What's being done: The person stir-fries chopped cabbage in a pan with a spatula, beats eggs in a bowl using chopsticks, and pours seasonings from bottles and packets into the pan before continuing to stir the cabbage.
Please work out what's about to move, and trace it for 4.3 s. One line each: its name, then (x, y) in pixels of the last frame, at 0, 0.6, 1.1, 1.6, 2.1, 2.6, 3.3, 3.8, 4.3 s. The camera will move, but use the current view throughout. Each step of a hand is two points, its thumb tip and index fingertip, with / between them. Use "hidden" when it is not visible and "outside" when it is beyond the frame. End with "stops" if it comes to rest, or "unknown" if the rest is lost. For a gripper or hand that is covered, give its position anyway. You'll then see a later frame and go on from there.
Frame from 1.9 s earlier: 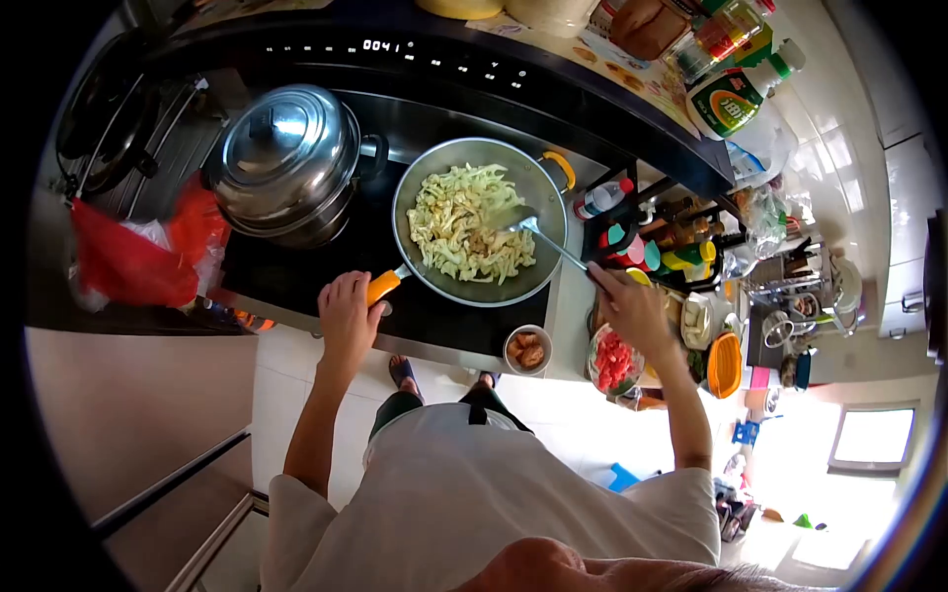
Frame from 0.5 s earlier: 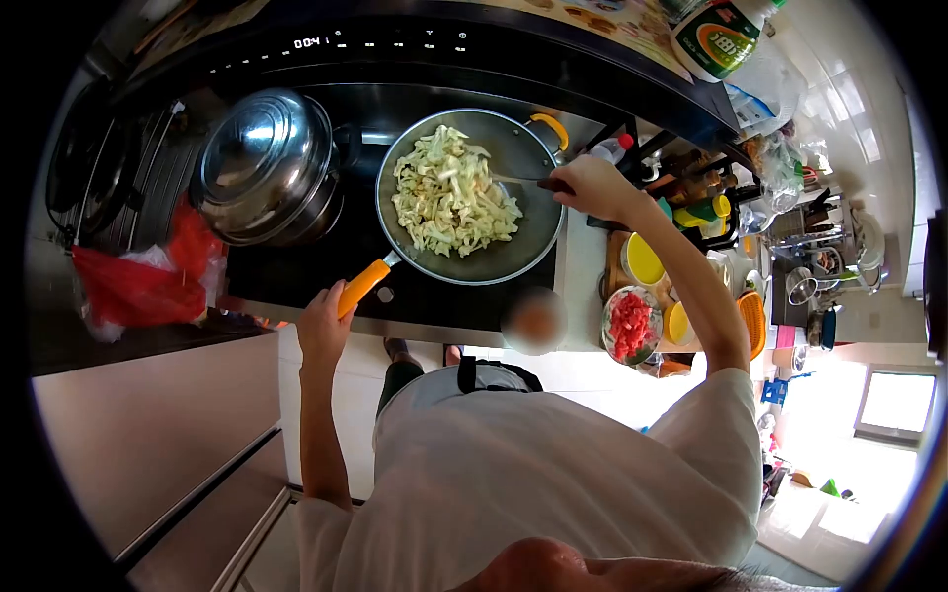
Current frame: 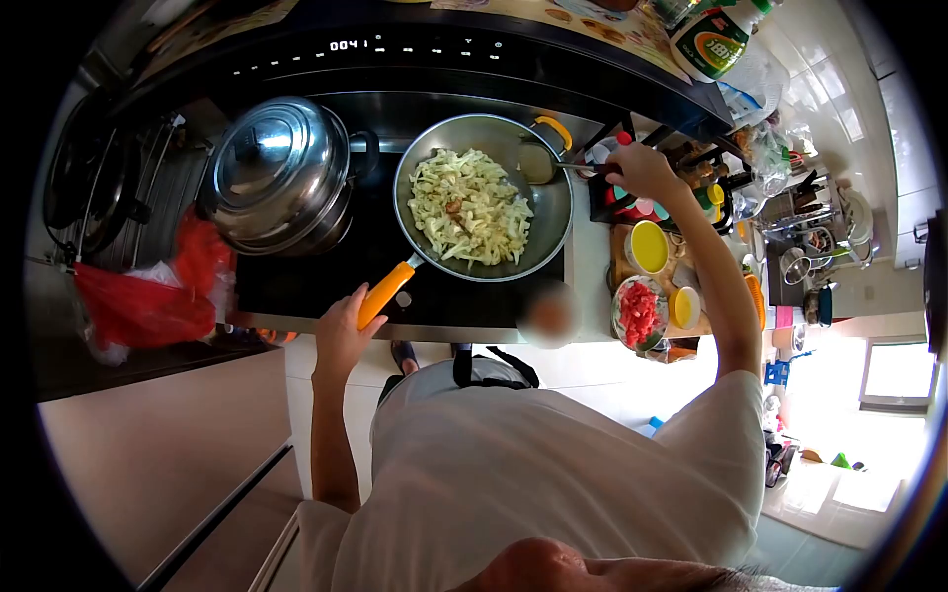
metal spatula with dark handle: (566, 166) (474, 186) (566, 232) (523, 237) (455, 251) (543, 209) (523, 193) (570, 203) (530, 189)
right hand: (609, 176)/(608, 167) (529, 173)/(511, 169) (658, 261)/(636, 239) (559, 288)/(559, 256) (498, 288)/(492, 268) (614, 240)/(591, 222) (554, 211)/(563, 205) (616, 207)/(615, 198) (564, 204)/(564, 192)

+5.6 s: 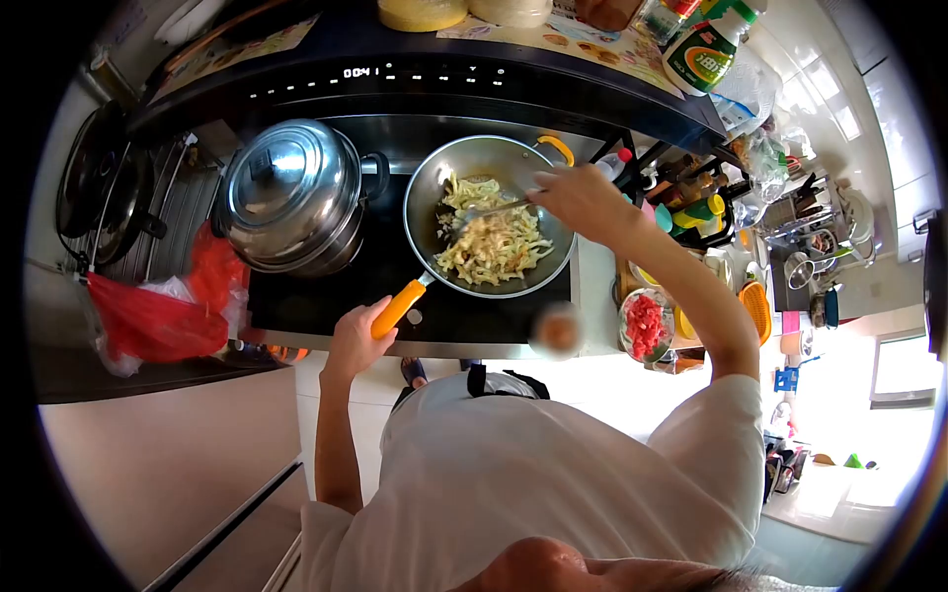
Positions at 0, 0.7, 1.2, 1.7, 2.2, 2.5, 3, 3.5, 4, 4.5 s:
metal spatula with dark handle: (499, 209) (503, 172) (511, 219) (578, 273) (520, 269) (474, 255) (575, 221) (535, 215) (544, 218) (523, 237)
right hand: (565, 206)/(541, 195) (552, 174)/(552, 167) (580, 216)/(563, 210) (659, 299)/(628, 275) (577, 299)/(565, 277) (493, 304)/(492, 296) (621, 230)/(623, 225) (553, 221)/(556, 227) (600, 240)/(598, 226) (552, 240)/(552, 250)

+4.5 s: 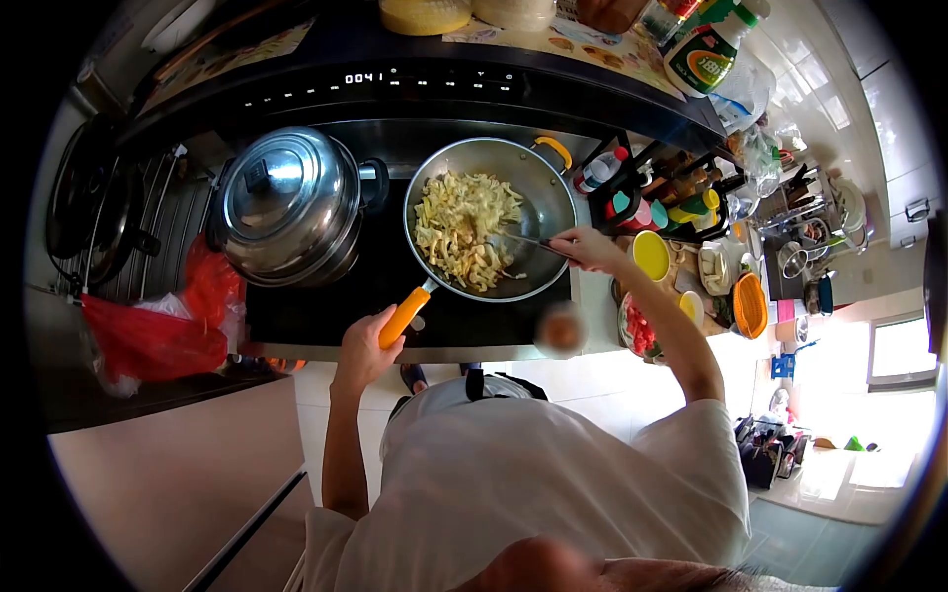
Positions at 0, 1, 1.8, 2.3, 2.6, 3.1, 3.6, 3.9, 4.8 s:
metal spatula with dark handle: (526, 240) (511, 231) (527, 185) (544, 158) (494, 180) (579, 237) (543, 245) (578, 220) (509, 234)
right hand: (556, 242)/(555, 252) (557, 254)/(568, 250) (568, 199)/(578, 190) (587, 173)/(594, 167) (530, 184)/(519, 179) (656, 254)/(634, 241) (603, 267)/(605, 258) (608, 220)/(613, 227) (578, 280)/(566, 252)

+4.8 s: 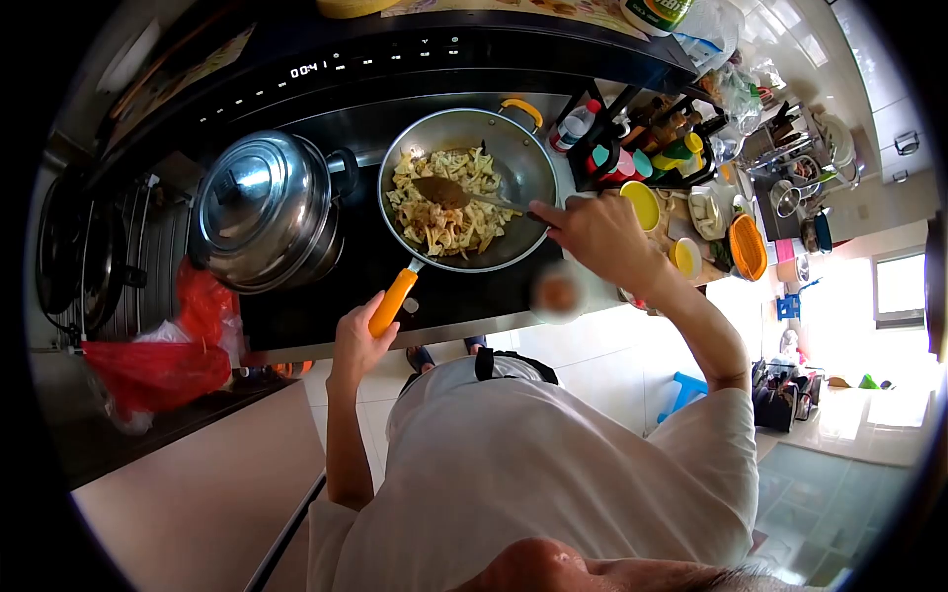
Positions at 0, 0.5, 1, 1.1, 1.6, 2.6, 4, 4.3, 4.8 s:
metal spatula with dark handle: (483, 200) (495, 205) (532, 159) (516, 151) (524, 169) (505, 184) (549, 197) (571, 234) (507, 217)
right hand: (561, 237)/(544, 210) (559, 231)/(556, 212) (572, 169)/(581, 164) (550, 162)/(558, 157) (588, 179)/(585, 166) (576, 167)/(552, 166) (630, 194)/(599, 187) (645, 239)/(617, 221) (566, 235)/(548, 222)

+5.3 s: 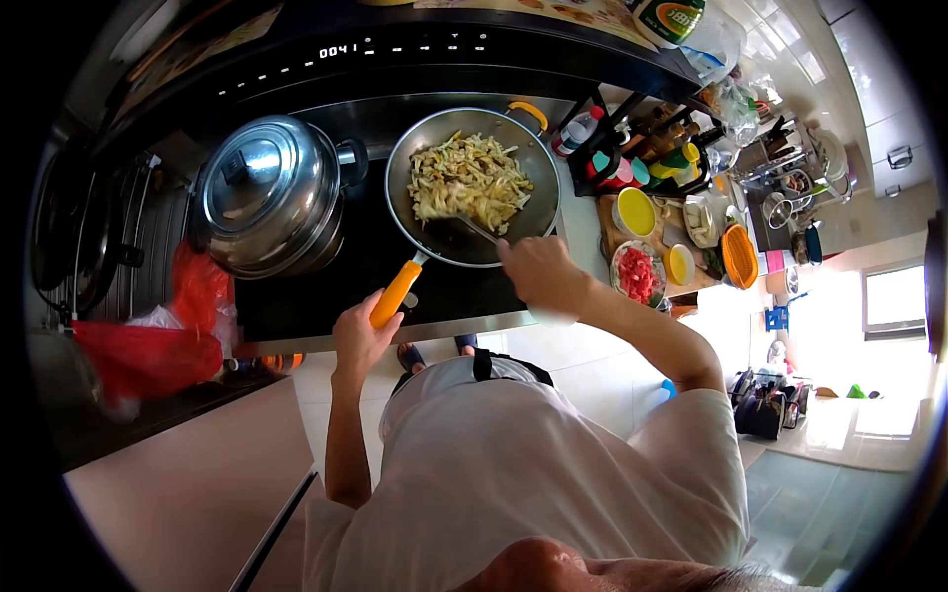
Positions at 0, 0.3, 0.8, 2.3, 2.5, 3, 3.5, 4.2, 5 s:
metal spatula with dark handle: (474, 226) (490, 219) (483, 210) (500, 207) (495, 227) (524, 200) (532, 168) (557, 149) (487, 174)
right hand: (520, 269)/(497, 247) (547, 245)/(524, 226) (550, 229)/(546, 213) (568, 245)/(562, 222) (571, 272)/(550, 241) (588, 232)/(572, 208) (576, 176)/(574, 175) (605, 159)/(610, 151) (548, 152)/(527, 152)

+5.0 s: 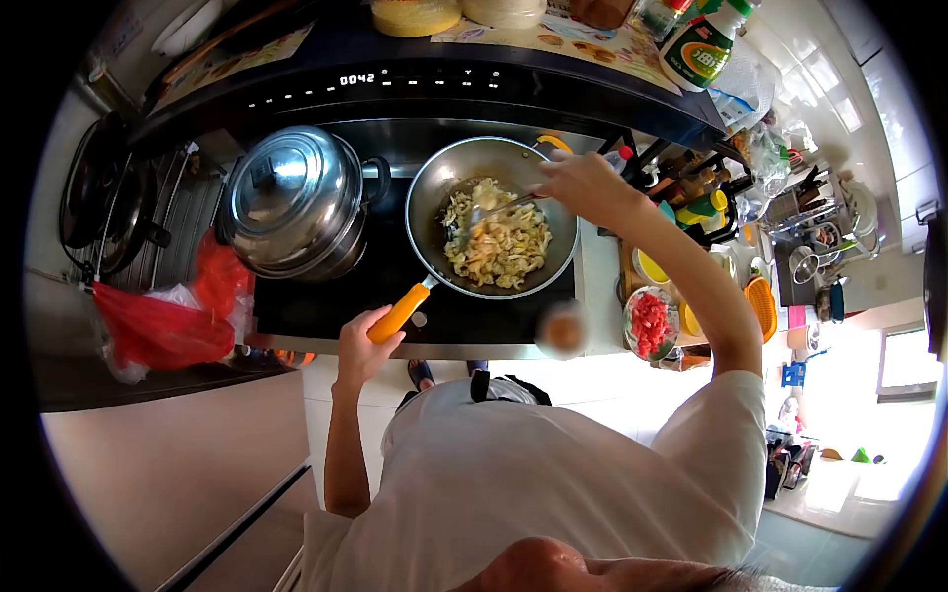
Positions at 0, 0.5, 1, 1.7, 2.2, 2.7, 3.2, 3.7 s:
metal spatula with dark handle: (499, 209) (597, 238) (530, 274) (470, 256) (528, 214) (512, 236) (560, 305) (586, 285)
left hand: (400, 333)/(388, 307) (400, 334)/(388, 308) (399, 334)/(390, 309) (391, 340)/(393, 315) (387, 336)/(397, 321) (383, 330)/(395, 321) (399, 354)/(426, 353) (486, 408)/(498, 403)
right hand: (562, 192)/(541, 191) (673, 248)/(644, 232) (599, 292)/(589, 282) (520, 309)/(519, 282) (548, 266)/(553, 243) (543, 303)/(535, 270) (580, 359)/(578, 328) (594, 336)/(594, 322)

